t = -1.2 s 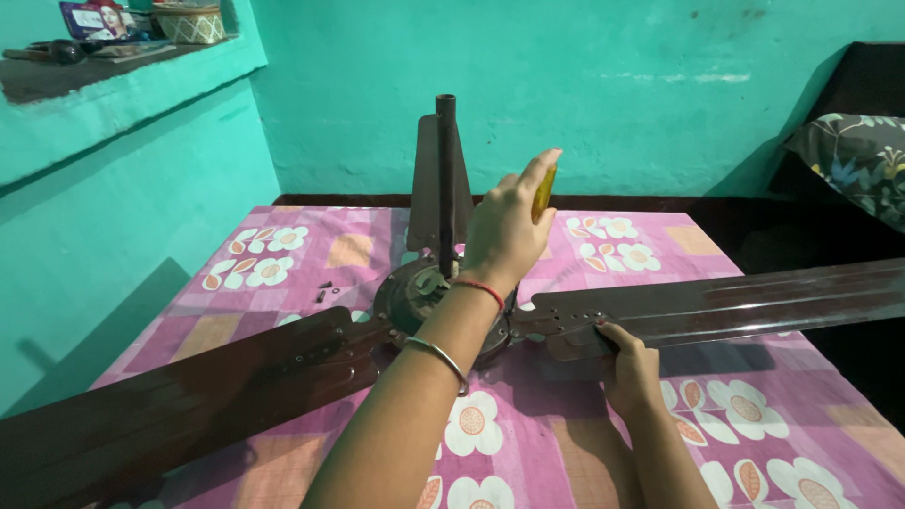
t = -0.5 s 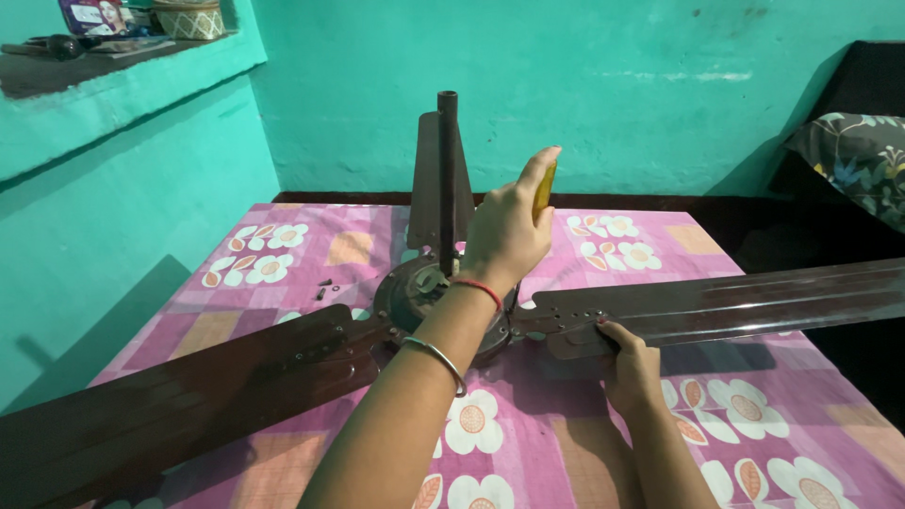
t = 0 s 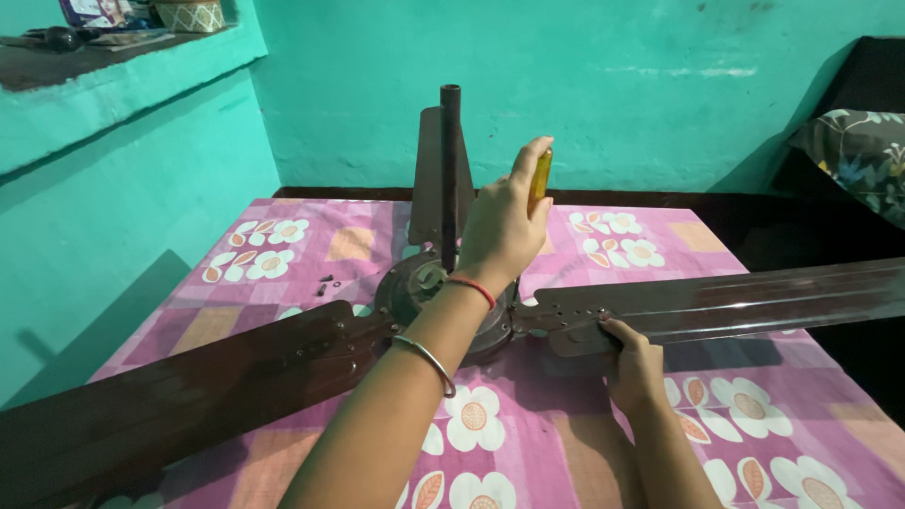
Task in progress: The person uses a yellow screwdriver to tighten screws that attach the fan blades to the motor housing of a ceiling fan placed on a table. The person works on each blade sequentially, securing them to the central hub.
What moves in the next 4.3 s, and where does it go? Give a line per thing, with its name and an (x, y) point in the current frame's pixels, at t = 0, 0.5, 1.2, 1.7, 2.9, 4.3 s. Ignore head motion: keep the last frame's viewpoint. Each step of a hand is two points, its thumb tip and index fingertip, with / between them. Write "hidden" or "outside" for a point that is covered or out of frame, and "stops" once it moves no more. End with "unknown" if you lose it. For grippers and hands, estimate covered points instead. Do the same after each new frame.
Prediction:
left hand: (552, 200)/(547, 136) (555, 205)/(552, 143) stops

